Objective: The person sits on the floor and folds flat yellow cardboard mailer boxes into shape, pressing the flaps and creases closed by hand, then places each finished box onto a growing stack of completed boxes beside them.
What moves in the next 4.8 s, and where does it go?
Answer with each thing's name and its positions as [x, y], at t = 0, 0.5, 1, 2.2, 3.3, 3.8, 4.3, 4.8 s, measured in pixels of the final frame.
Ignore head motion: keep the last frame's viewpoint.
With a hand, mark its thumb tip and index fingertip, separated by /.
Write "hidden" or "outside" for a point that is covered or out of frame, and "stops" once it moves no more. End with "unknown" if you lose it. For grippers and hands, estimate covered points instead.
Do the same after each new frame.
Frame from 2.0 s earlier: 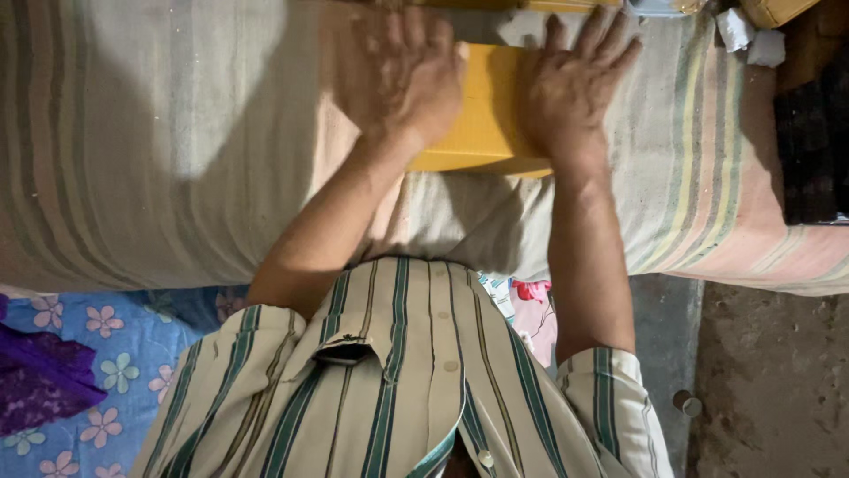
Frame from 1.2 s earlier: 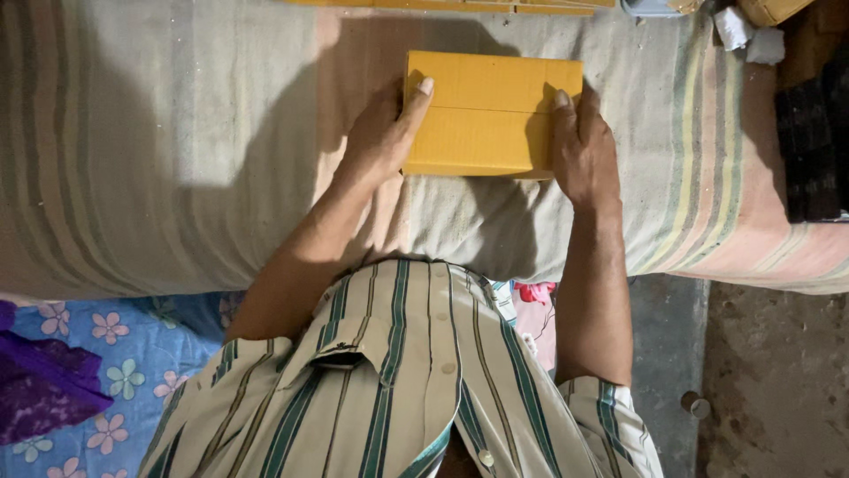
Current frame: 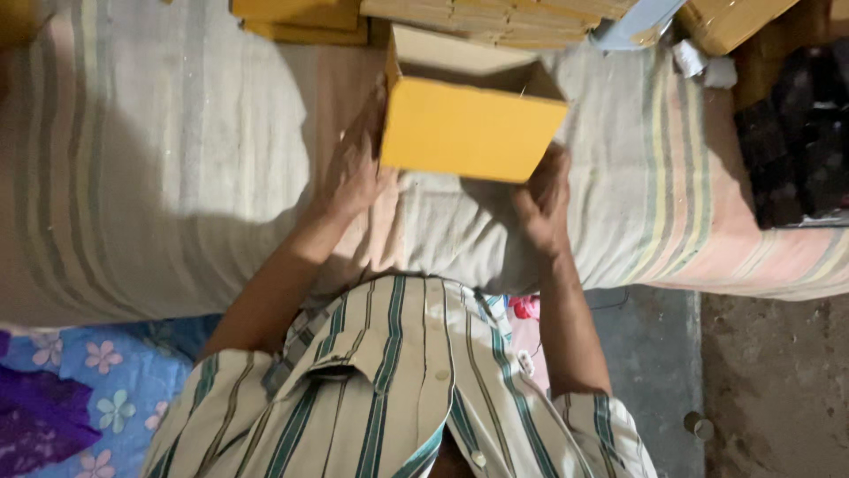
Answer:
yellow cardboard mailer box: [471, 113] [437, 161] [450, 154] [450, 154] [442, 151] stops
left hand: [410, 136]/[389, 86] [358, 164]/[346, 145] [385, 155]/[394, 109] [434, 185]/[406, 98] [391, 192]/[363, 138] [409, 199]/[400, 171] [401, 177]/[399, 161] [393, 157]/[362, 114]
right hand: [515, 181]/[538, 137] [527, 187]/[508, 185] [525, 173]/[516, 147] [492, 209]/[488, 166] [491, 181]/[496, 150] [481, 195]/[505, 136] [534, 198]/[491, 154] [505, 184]/[525, 155]

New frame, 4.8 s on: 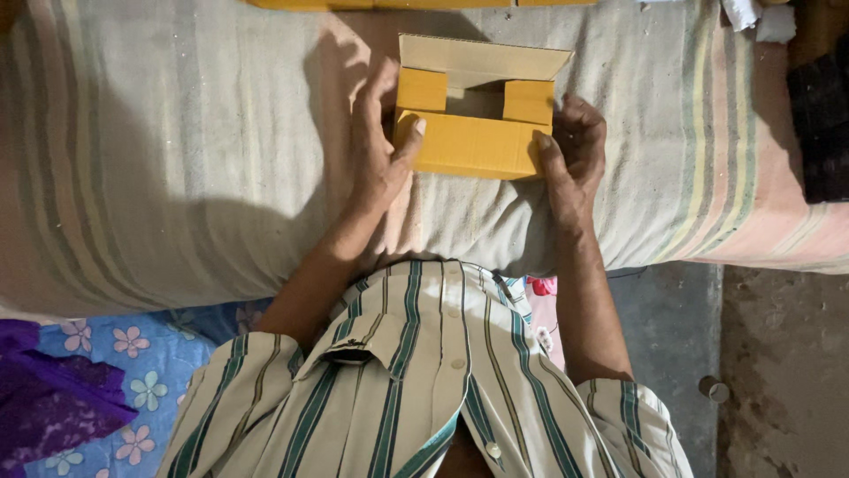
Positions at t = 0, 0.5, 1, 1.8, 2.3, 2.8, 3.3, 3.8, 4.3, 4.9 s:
left hand: [420, 117]/[384, 68] [433, 118]/[385, 43] [447, 115]/[404, 61] [409, 85]/[398, 47] [415, 90]/[410, 44] [433, 86]/[419, 43] [418, 73]/[403, 41] [409, 72]/[385, 19] [426, 99]/[415, 42] [449, 106]/[439, 44]
right hand: [547, 140]/[570, 105] [527, 120]/[575, 68] [521, 104]/[552, 76] [432, 106]/[470, 53] [489, 91]/[523, 44] [496, 92]/[533, 49] [521, 73]/[551, 37] [530, 75]/[568, 37] [494, 96]/[534, 50] [471, 108]/[510, 66]

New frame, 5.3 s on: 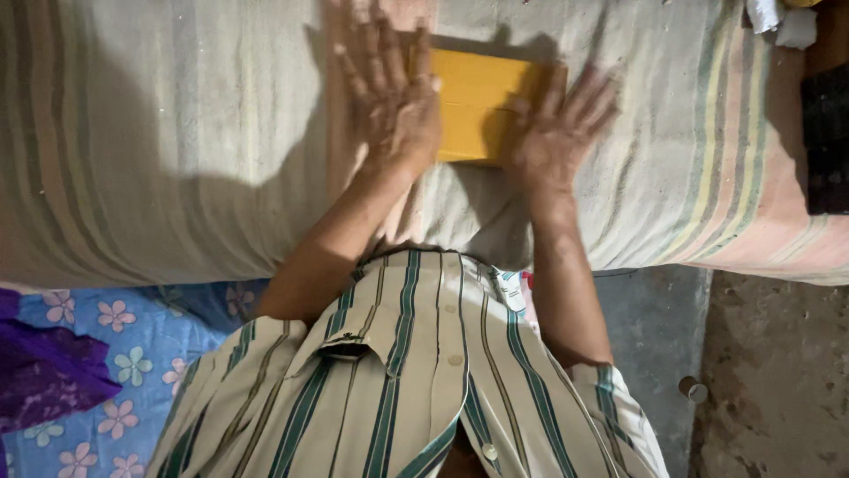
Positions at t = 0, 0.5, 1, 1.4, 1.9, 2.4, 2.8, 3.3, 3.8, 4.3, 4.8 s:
left hand: [439, 82]/[420, 22] [459, 76]/[456, 42] [462, 68]/[465, 54] [459, 59]/[456, 48] [464, 68]/[463, 50] [452, 73]/[457, 58] [461, 86]/[450, 43] [464, 88]/[444, 29] [461, 83]/[442, 25] [463, 62]/[441, 1] [478, 42]/outside
right hand: [518, 102]/[561, 63] [505, 79]/[523, 49] [491, 66]/[495, 60] [491, 62]/[496, 44] [493, 59]/[500, 37] [486, 65]/[494, 50] [476, 86]/[506, 50] [472, 93]/[518, 47] [479, 89]/[520, 44] [482, 68]/[522, 25] [495, 44]/outside

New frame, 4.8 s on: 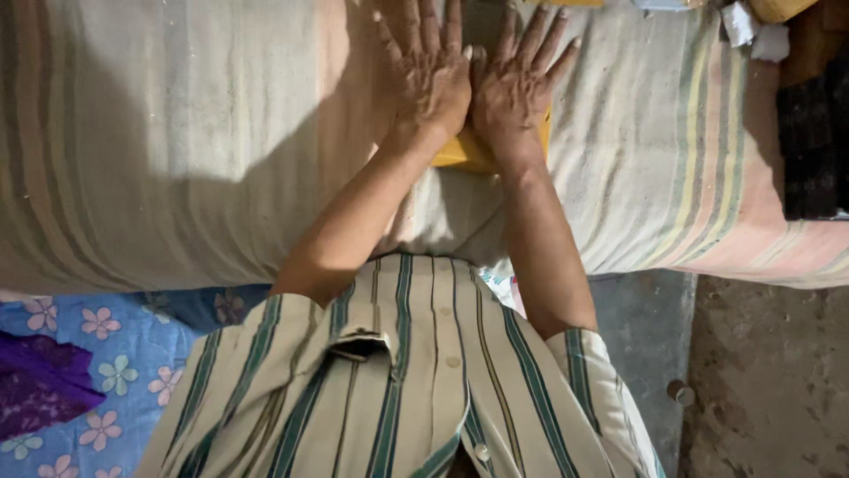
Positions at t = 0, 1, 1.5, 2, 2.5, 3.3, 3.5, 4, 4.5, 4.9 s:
yellow cardboard mailer box: [472, 116] [469, 121] [461, 127] [457, 121] [458, 124] [465, 110] [453, 127] [449, 125] [445, 131] [443, 134]
left hand: [467, 52]/outside [451, 172]/[442, 94] [429, 184]/[425, 94] [429, 106]/[388, 66] [423, 121]/[382, 72] [397, 115]/[409, 69] [405, 193]/[402, 125] [401, 194]/[395, 123] [392, 194]/[375, 120] [386, 165]/[372, 104]
right hand: [483, 55]/[526, 12] [431, 165]/[458, 90] [444, 183]/[485, 95] [488, 114]/[521, 93] [485, 128]/[541, 92] [504, 141]/[532, 89] [495, 170]/[503, 128] [455, 112]/[498, 79] [386, 124]/[422, 80] [417, 103]/[436, 73]

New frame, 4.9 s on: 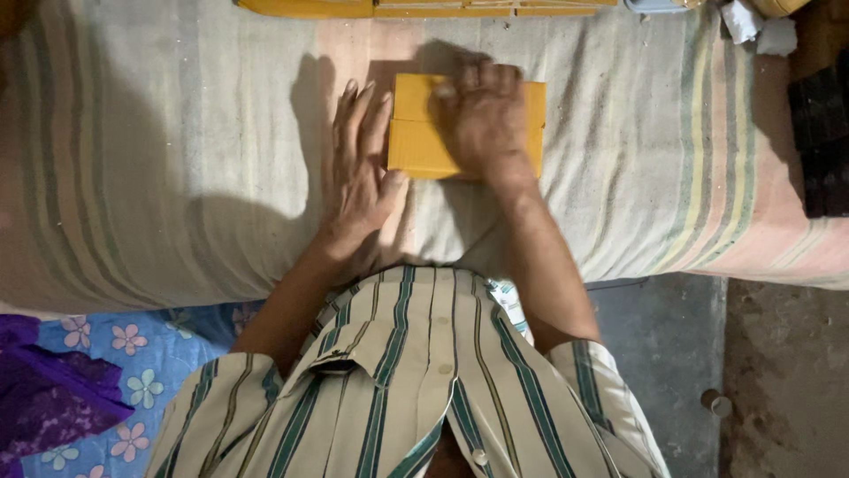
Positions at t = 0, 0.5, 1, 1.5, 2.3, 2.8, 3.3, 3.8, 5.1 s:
left hand: [402, 166]/[385, 97] [484, 89]/[485, 87] [478, 93]/[467, 105] [431, 84]/[424, 101] [423, 73]/[419, 70] [406, 55]/[402, 56] [460, 61]/[451, 75] [471, 73]/[467, 67] [438, 191]/[439, 110]
right hand: [435, 95]/[455, 62] [505, 96]/[514, 90] [515, 105]/[521, 97] [525, 99]/[523, 94] [521, 96]/[525, 85] [432, 85]/[444, 81] [456, 71]/[464, 80] [481, 71]/[490, 61] [434, 186]/[477, 99]

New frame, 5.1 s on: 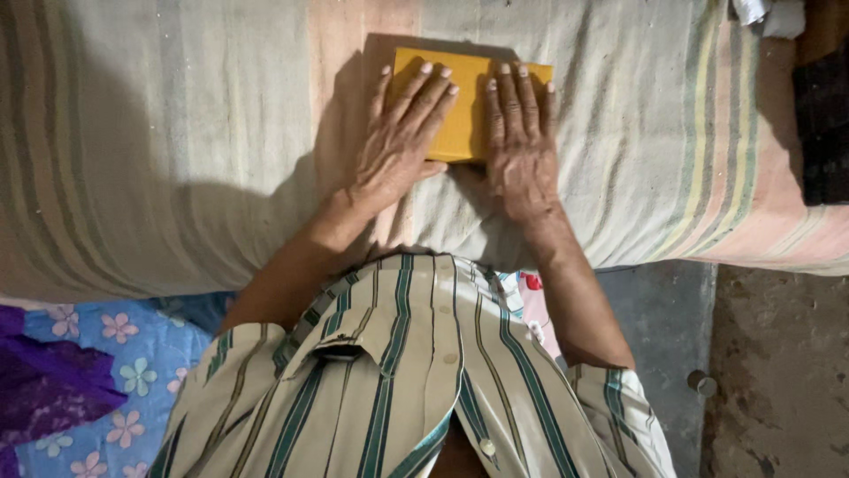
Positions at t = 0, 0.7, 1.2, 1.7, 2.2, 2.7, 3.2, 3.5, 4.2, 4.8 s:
left hand: [445, 173]/[451, 86] [453, 58]/[433, 20] [437, 64]/[405, 9] [430, 52]/[394, 2] [422, 59]/[389, 1] [435, 64]/[408, 11] [453, 43]/[446, 32] [445, 77]/[439, 32] [429, 172]/[430, 92] [436, 89]/[427, 38]
right hand: [442, 167]/[493, 75] [460, 70]/[490, 20] [490, 81]/[534, 42] [522, 62]/[570, 19] [531, 72]/[576, 35] [525, 80]/[560, 37] [472, 51]/[481, 52] [518, 83]/[549, 54] [454, 177]/[490, 83] [451, 92]/[486, 39]

